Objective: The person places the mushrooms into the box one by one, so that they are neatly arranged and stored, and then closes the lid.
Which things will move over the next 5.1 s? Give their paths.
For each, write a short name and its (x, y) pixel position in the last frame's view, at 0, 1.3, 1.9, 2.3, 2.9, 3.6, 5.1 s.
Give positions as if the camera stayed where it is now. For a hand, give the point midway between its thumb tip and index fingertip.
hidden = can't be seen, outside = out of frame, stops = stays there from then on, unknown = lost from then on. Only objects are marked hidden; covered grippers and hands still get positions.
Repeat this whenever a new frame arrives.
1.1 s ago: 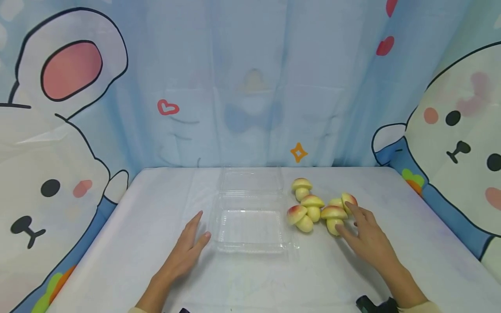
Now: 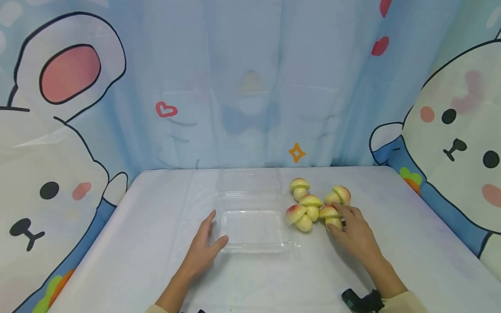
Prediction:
yellow toy mushroom with red-tipped cap: (331, 217) (334, 211) (326, 206) (318, 205) (307, 201) (294, 200) (266, 195)
right hand: (343, 212) (347, 209) (339, 203) (331, 201) (320, 197) (307, 197) (278, 192)

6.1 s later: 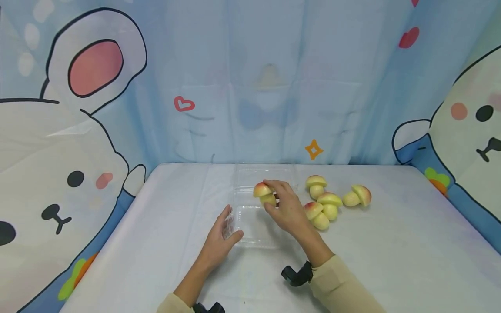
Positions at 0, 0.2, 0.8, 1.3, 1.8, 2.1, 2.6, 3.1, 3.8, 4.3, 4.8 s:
yellow toy mushroom with red-tipped cap: (265, 194) (262, 195) (254, 198) (249, 201) (246, 204) (245, 206) stops
right hand: (278, 191) (275, 192) (267, 194) (261, 198) (259, 201) (257, 203) (256, 204) (256, 203) (260, 198) (271, 197) (290, 194)

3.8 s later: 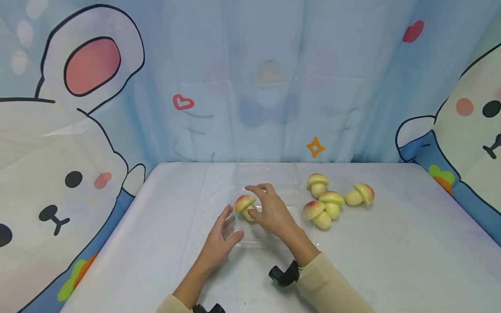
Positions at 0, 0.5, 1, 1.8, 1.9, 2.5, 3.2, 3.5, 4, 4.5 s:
yellow toy mushroom with red-tipped cap: (317, 214) (317, 214) (317, 214) (317, 214) (317, 214) (317, 212) (318, 211) (320, 209) (319, 208) (323, 203)
right hand: (261, 198) (272, 197) (291, 194) (316, 193) (317, 194) (327, 207) (333, 209) (332, 206) (333, 206) (338, 202)

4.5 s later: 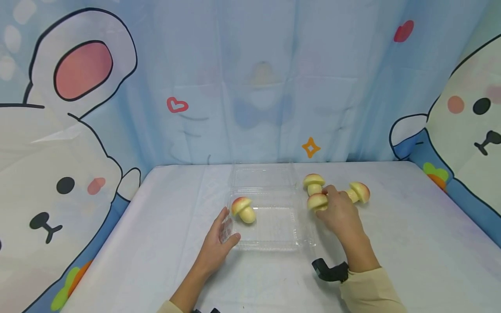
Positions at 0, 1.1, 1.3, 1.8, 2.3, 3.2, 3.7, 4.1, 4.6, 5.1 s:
yellow toy mushroom with red-tipped cap: (319, 203) (311, 185) (305, 186) (288, 188) (275, 190) (264, 200) (264, 204) stops
right hand: (334, 201) (327, 183) (321, 184) (304, 186) (291, 188) (279, 198) (279, 201) stops

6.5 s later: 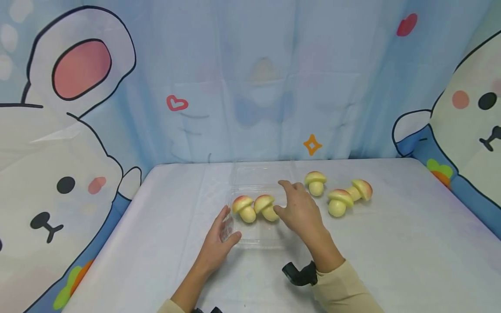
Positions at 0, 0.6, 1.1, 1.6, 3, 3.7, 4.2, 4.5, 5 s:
yellow toy mushroom with red-tipped cap: (339, 202) (339, 202) (339, 202) (339, 202) (339, 202) (335, 201) (335, 200) (335, 198) (336, 190)
right hand: (291, 193) (301, 188) (311, 185) (320, 183) (349, 193) (348, 195) (349, 196) (350, 193) (350, 185)

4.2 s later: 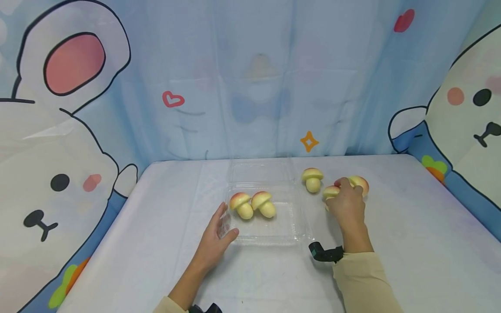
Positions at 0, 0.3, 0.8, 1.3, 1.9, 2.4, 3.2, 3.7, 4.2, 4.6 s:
yellow toy mushroom with red-tipped cap: (332, 197) (332, 194) (333, 186) (327, 183) (315, 182) (311, 182) (303, 184) (293, 188) (289, 191) (285, 193)
right hand: (345, 192) (346, 189) (346, 182) (341, 178) (328, 177) (323, 178) (315, 181) (306, 185) (301, 188) (299, 191)

